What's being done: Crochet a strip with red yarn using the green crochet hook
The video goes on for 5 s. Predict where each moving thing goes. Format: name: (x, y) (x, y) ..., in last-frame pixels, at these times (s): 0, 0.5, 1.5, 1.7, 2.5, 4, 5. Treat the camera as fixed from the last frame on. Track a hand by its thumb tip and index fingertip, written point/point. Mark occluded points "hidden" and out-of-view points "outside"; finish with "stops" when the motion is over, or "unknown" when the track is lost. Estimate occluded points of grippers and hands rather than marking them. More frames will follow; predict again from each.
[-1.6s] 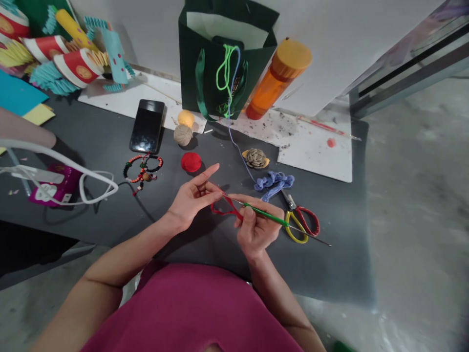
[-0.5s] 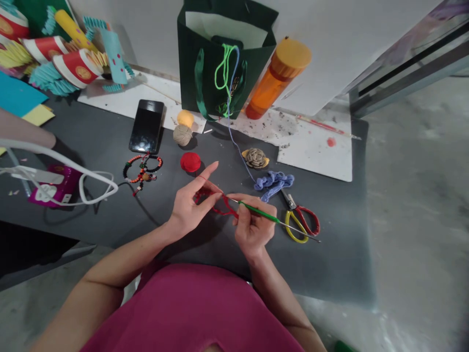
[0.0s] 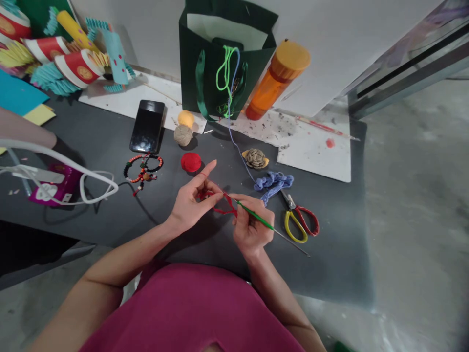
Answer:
green crochet hook: (259, 218) (254, 219) (271, 207) (271, 199) (248, 213) (258, 192) (269, 199)
left hand: (226, 195)/(221, 162) (226, 196)/(216, 159) (227, 199)/(220, 168) (225, 198)/(222, 168) (225, 197)/(221, 167) (227, 202)/(230, 174) (226, 198)/(227, 174)
right hand: (237, 208)/(239, 205) (233, 207)/(234, 205) (249, 203)/(252, 204) (256, 197)/(255, 201) (229, 205)/(233, 203) (249, 191)/(247, 195) (252, 198)/(250, 200)

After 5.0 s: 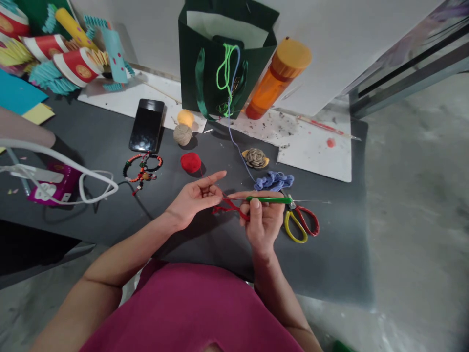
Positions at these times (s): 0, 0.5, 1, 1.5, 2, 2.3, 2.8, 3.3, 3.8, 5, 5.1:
green crochet hook: (270, 199) (245, 223) (270, 208) (258, 200) (245, 219) (259, 203) (266, 196) (255, 196) (263, 191) (254, 221) (246, 223)
right hand: (252, 198)/(250, 199) (228, 207)/(225, 204) (247, 204)/(250, 202) (245, 196)/(245, 199) (227, 207)/(229, 205) (240, 198)/(241, 199) (253, 194)/(252, 197) (243, 194)/(240, 197) (253, 190)/(249, 194) (233, 208)/(233, 205) (229, 207)/(229, 205)

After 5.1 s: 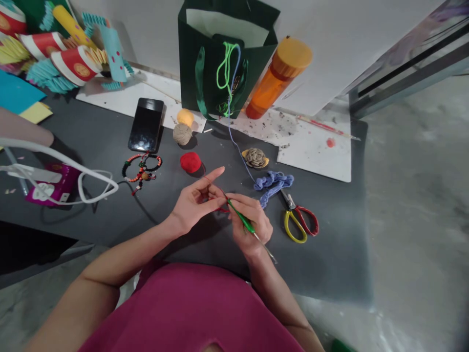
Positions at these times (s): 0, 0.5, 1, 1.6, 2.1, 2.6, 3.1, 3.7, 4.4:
green crochet hook: (246, 223) (269, 206) (259, 199) (251, 212) (267, 200) (258, 197) (263, 194) (266, 193) (258, 226)
left hand: (228, 200)/(226, 169) (227, 201)/(230, 178) (228, 202)/(232, 179) (227, 198)/(230, 178) (226, 198)/(228, 178) (230, 203)/(230, 175) (227, 200)/(230, 175) (226, 200)/(229, 175) (223, 197)/(225, 173)
right hand: (229, 207)/(229, 205) (249, 202)/(250, 202) (248, 195)/(247, 199) (233, 205)/(236, 204) (253, 197)/(252, 200) (245, 194)/(244, 198) (252, 193)/(248, 195) (255, 192)/(253, 196) (236, 213)/(231, 211)

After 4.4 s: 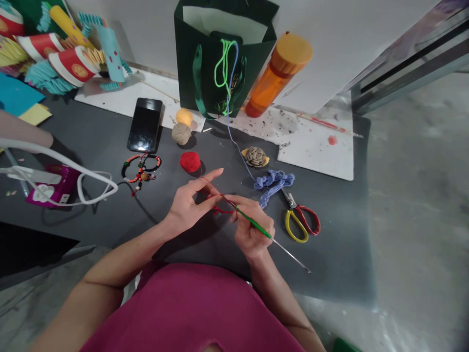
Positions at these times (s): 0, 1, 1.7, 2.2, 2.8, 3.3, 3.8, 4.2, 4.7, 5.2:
green crochet hook: (257, 226) (259, 217) (249, 221) (260, 214) (255, 202) (252, 211) (266, 201) (253, 199) (263, 192) (268, 194)
right hand: (235, 213)/(230, 211) (236, 208)/(239, 205) (228, 209)/(229, 205) (240, 206)/(240, 203) (241, 198)/(241, 200) (234, 205)/(235, 203) (251, 198)/(251, 200) (242, 195)/(243, 198) (255, 191)/(251, 195) (257, 193)/(254, 197)

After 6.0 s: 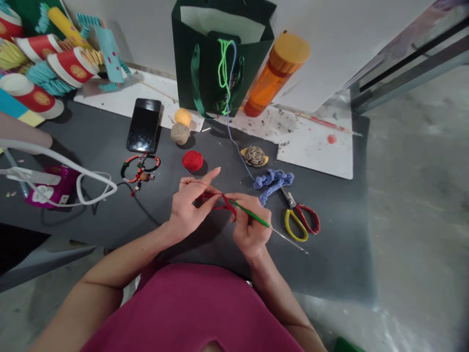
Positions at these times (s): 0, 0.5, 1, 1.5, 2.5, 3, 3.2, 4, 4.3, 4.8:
green crochet hook: (255, 216) (248, 221) (268, 194) (252, 213) (259, 191) (260, 191) (263, 190) (267, 207) (243, 221) (271, 202)
left hand: (223, 196)/(222, 175) (225, 198)/(228, 175) (224, 198)/(228, 176) (226, 199)/(225, 172) (227, 204)/(231, 180) (227, 201)/(230, 179) (226, 201)/(230, 179) (226, 201)/(228, 181) (227, 201)/(225, 170) (225, 198)/(228, 175)
right hand: (237, 208)/(232, 206) (229, 208)/(229, 208) (256, 194)/(252, 196) (231, 206)/(233, 203) (248, 190)/(245, 195) (251, 191)/(247, 193) (254, 190)/(250, 195) (244, 203)/(245, 202) (226, 206)/(224, 204) (255, 200)/(254, 201)

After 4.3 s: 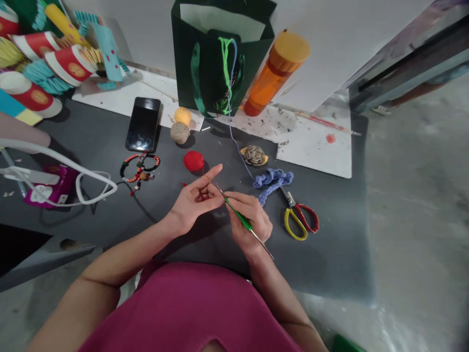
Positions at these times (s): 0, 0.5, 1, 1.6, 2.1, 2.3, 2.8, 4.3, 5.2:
green crochet hook: (243, 220) (271, 201) (257, 199) (254, 204) (259, 191) (253, 196) (263, 190) (256, 214) (255, 203)
left hand: (227, 200)/(225, 169) (225, 197)/(228, 174) (225, 199)/(228, 175) (226, 198)/(228, 176) (225, 202)/(230, 181) (227, 202)/(231, 179) (225, 199)/(228, 174) stops
right hand: (226, 205)/(224, 204) (255, 199)/(254, 200) (241, 196)/(240, 198) (237, 199)/(238, 200) (250, 188)/(247, 193) (242, 191)/(242, 195) (253, 190)/(248, 194) (235, 207)/(237, 203) (237, 202)/(236, 201)

